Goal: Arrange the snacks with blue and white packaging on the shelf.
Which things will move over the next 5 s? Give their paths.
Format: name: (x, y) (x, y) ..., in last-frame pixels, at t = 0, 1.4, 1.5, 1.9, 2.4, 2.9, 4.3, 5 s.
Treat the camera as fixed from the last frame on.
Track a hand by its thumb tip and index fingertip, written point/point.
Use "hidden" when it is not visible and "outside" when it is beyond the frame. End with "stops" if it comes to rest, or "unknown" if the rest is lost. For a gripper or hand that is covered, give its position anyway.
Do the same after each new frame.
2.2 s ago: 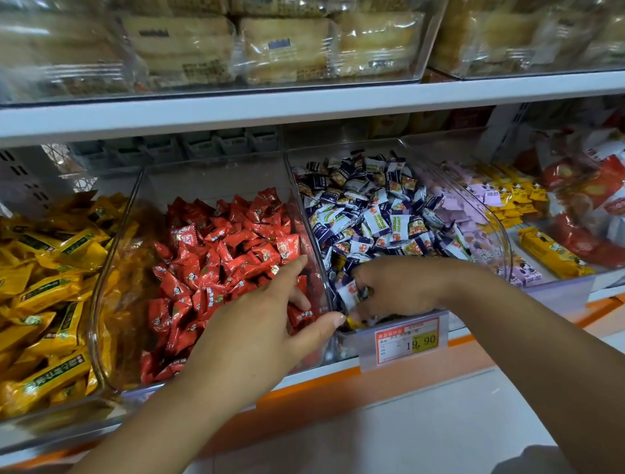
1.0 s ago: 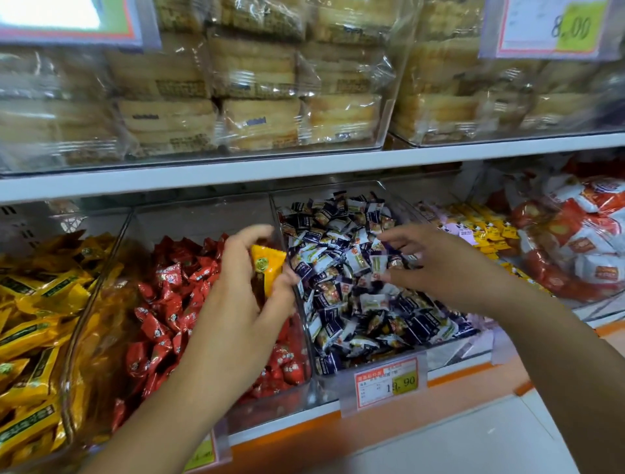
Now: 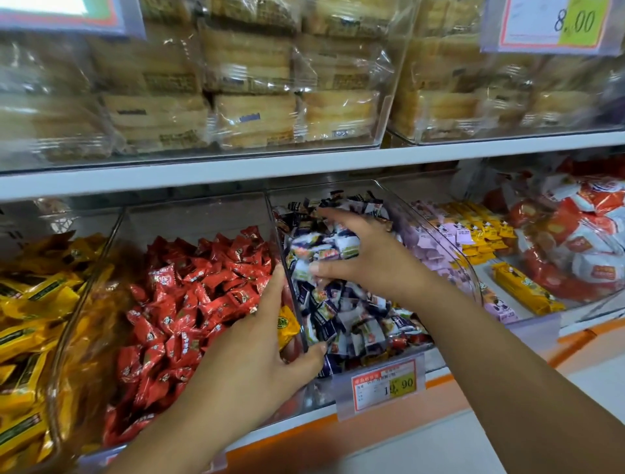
yellow snack packet: (287, 325) (286, 328) (287, 328) (286, 327) (280, 325) (246, 305) (209, 293) (209, 296)
yellow snack packet: hidden hidden hidden (343, 269) (344, 290) (338, 248) (221, 292) (225, 297)
yellow snack packet: hidden hidden hidden (338, 223) (318, 247) (318, 247) (245, 280) (244, 282)
yellow snack packet: hidden hidden hidden (358, 222) (326, 228) (326, 228) (332, 238) (267, 309)
red wrapped candy: hidden hidden hidden (374, 270) (397, 330) stops
handful of blue and white snacks: (337, 244) (373, 302) (371, 283) (372, 221) hidden hidden hidden hidden
left hand: (331, 348)/(280, 252) (329, 347)/(278, 253) (330, 347)/(279, 252) (332, 348)/(279, 252) (325, 336)/(281, 250) (280, 301)/(288, 287) (260, 293)/(258, 269) (274, 287)/(273, 282)
right hand: (311, 263)/(315, 208) (366, 329)/(356, 282) (372, 318)/(359, 270) (340, 243)/(363, 199) (377, 264)/(369, 251) (331, 271)/(347, 256) (325, 248)/(343, 232) (272, 310)/(279, 297)

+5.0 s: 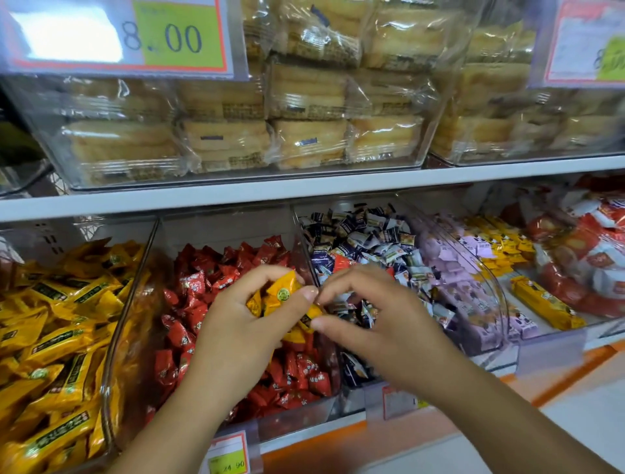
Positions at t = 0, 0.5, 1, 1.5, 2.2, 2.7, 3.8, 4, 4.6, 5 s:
yellow snack packet: (255, 304) (254, 307) (231, 313) hidden hidden hidden hidden hidden hidden hidden
yellow snack packet: (270, 305) (266, 309) (243, 317) hidden hidden hidden hidden hidden hidden hidden
yellow snack packet: (282, 290) (282, 294) (267, 299) outside hidden hidden hidden hidden hidden hidden
yellow snack packet: (309, 318) (302, 330) hidden hidden hidden hidden hidden hidden hidden hidden
yellow snack packet: hidden (376, 292) (292, 289) (2, 307) hidden hidden hidden hidden hidden hidden
red wrapped candy: (341, 264) (341, 264) (341, 264) (341, 264) (341, 264) (341, 264) (355, 259) (295, 251) hidden hidden
red wrapped candy: (423, 343) (423, 343) (423, 343) (423, 343) (423, 343) (423, 343) (423, 343) (423, 343) (420, 340) (322, 245)
left hand: (316, 297)/(313, 291) (303, 305)/(310, 275) (298, 314)/(289, 280) outside (36, 350)/(59, 280) (360, 354)/(315, 260) (360, 372)/(319, 281) (351, 382)/(318, 292) (355, 386)/(318, 283) (360, 378)/(318, 284)
right hand: (312, 319)/(317, 306) (380, 282)/(383, 289) (300, 275)/(299, 282) outside (116, 333)/(82, 291) (421, 290)/(403, 284) (349, 265)/(347, 254) (298, 265)/(296, 232) (418, 345)/(410, 336) (364, 247)/(353, 226)

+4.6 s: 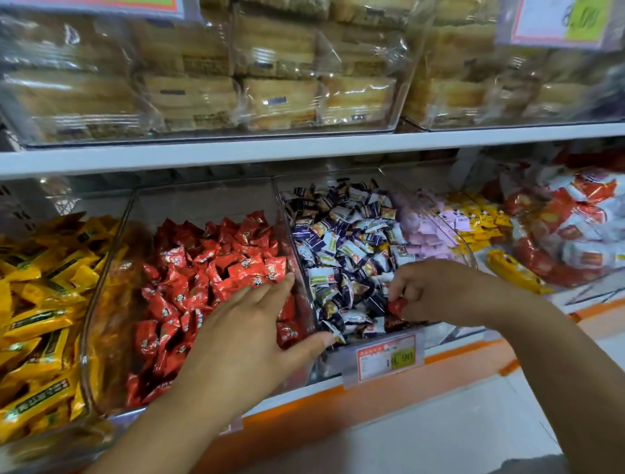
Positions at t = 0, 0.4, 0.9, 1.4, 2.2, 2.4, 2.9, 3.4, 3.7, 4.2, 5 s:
red wrapped candy: (396, 308) (301, 216) hidden hidden hidden hidden hidden hidden hidden hidden hidden
yellow snack packet: hidden hidden (385, 253) (364, 234) (296, 295) (297, 302) (296, 307) (295, 311) (290, 306) (300, 312) (259, 292)
yellow snack packet: hidden hidden hidden hidden hidden hidden (390, 316) (388, 315) (389, 318) (324, 302) (270, 280)
yellow snack packet: hidden hidden hidden hidden hidden (369, 330) (369, 330) (369, 330) (369, 330) (369, 330) (361, 268)
handful of blue and white snacks: hidden hidden hidden hidden (361, 296) (366, 282) (378, 228) hidden hidden hidden hidden
left hand: (329, 347)/(297, 254) (335, 340)/(298, 254) (330, 341)/(297, 250) (343, 302)/(316, 223) (343, 315)/(293, 229) (342, 315)/(291, 230) (339, 322)/(292, 238) (341, 325)/(294, 239) (327, 308)/(303, 235) (361, 325)/(345, 246) (310, 281)/(303, 270)
right hand: (394, 312)/(387, 304) (342, 217)/(332, 197) (383, 263)/(379, 243) (377, 227)/(375, 210) (351, 331)/(347, 262) (361, 305)/(350, 265) (354, 241)/(356, 197) (380, 321)/(382, 317) (387, 299)/(385, 303) (330, 290)/(326, 278) (379, 246)/(379, 256)

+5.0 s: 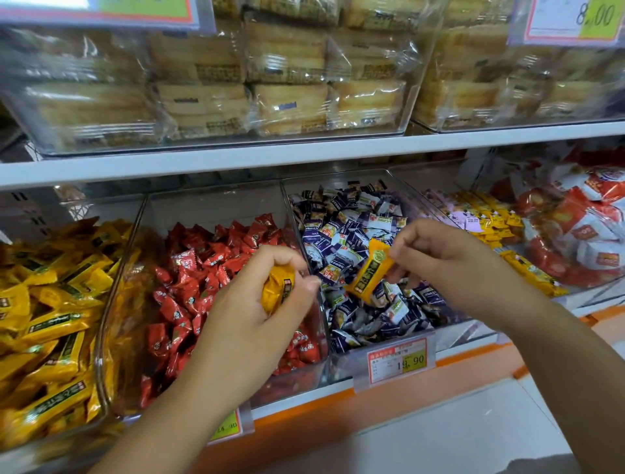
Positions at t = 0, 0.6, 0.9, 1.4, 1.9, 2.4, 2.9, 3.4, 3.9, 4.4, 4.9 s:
yellow snack packet: (270, 295) (273, 309) hidden hidden hidden hidden hidden hidden hidden (287, 315) (287, 323)
yellow snack packet: (282, 284) (280, 315) hidden hidden hidden hidden hidden hidden hidden (296, 323) hidden
yellow snack packet: (371, 271) (290, 302) (296, 331) (300, 332) (301, 333) (301, 334) (301, 334) (301, 333) (297, 329) (300, 315) (294, 329)
red wrapped candy: hidden (377, 275) (339, 230) hidden hidden hidden hidden hidden hidden hidden hidden
yellow snack packet: hidden hidden hidden hidden hidden (383, 330) (383, 330) (379, 328) (377, 316) (321, 311) (313, 319)
handful of blue and white snacks: hidden hidden hidden (355, 311) (346, 305) (375, 222) hidden hidden hidden hidden hidden
left hand: (321, 284)/(313, 273) (320, 312)/(311, 301) (349, 348)/(314, 321) (352, 338)/(314, 330) (350, 338)/(314, 330) (350, 338)/(316, 329) (348, 338)/(316, 332) (348, 335)/(315, 331) (347, 340)/(316, 324) (342, 326)/(321, 310) (343, 332)/(316, 321)
right hand: (388, 249)/(389, 259) (371, 280)/(364, 273) (341, 236)/(333, 212) (340, 345)/(340, 276) (343, 335)/(341, 267) (353, 230)/(355, 211) (377, 311)/(361, 276) (378, 322)/(388, 317) (382, 301)/(377, 284) (357, 283)/(357, 271) (380, 330)/(346, 301)

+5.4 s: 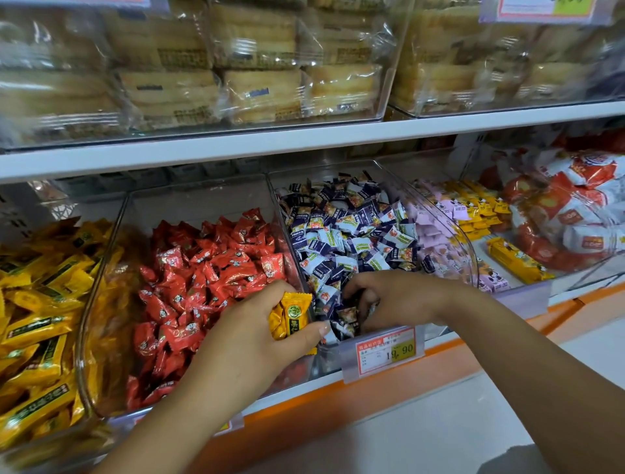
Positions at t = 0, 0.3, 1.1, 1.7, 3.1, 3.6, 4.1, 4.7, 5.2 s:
yellow snack packet: (296, 316) (293, 313) (289, 312) (288, 310) (292, 309) (294, 307) (292, 307) (292, 309) (232, 303)
yellow snack packet: hidden hidden hidden hidden hidden hidden (338, 239) (345, 243) (302, 242)
handful of blue and white snacks: hidden hidden (354, 291) (366, 265) (359, 284) (375, 257) (369, 226) hidden hidden
left hand: (331, 324)/(304, 320) (330, 326)/(304, 317) (330, 326)/(305, 315) (331, 327)/(304, 315) (332, 326)/(308, 313) (335, 325)/(306, 313) (333, 323)/(304, 311) (333, 326)/(307, 311) (300, 309)/(271, 302)
right hand: (359, 329)/(338, 296) (365, 301)/(354, 277) (365, 318)/(335, 256) (359, 288)/(343, 256) (359, 305)/(346, 253) (355, 281)/(353, 261) (366, 235)/(359, 213) (344, 244)/(335, 224) (305, 254)/(303, 229)

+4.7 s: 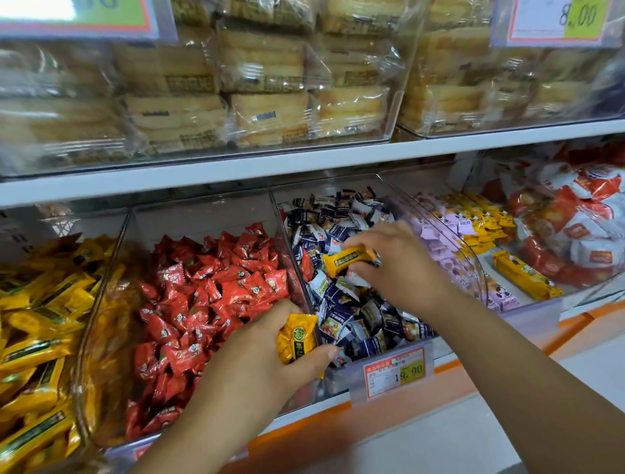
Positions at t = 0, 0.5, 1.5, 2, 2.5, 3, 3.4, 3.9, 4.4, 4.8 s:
yellow snack packet: (300, 338) (260, 328) hidden hidden hidden hidden hidden hidden hidden hidden
yellow snack packet: (350, 259) (308, 262) hidden hidden hidden hidden hidden hidden hidden hidden
red wrapped candy: (307, 266) (307, 266) (307, 266) (307, 266) (307, 266) (307, 266) (305, 266) (263, 240) hidden hidden
red wrapped candy: hidden hidden hidden (390, 285) (390, 285) (393, 257) (323, 269) (250, 252) hidden hidden
yellow snack packet: hidden hidden hidden (414, 279) (414, 279) (414, 279) (414, 279) (393, 280) (374, 281) (379, 243)
left hand: (340, 351)/(313, 333) (306, 333)/(276, 325) outside outside (330, 350)/(306, 320) (346, 344)/(307, 331) (341, 349)/(306, 331) (341, 345)/(307, 328) (338, 349)/(308, 330) (337, 334)/(304, 300)
right hand: (349, 260)/(339, 239) (311, 274)/(309, 249) outside (62, 336)/(60, 286) (405, 271)/(386, 271) (384, 262)/(365, 235) (301, 279)/(294, 262) (264, 255)/(253, 219) (385, 296)/(370, 274) (393, 245)/(389, 241)

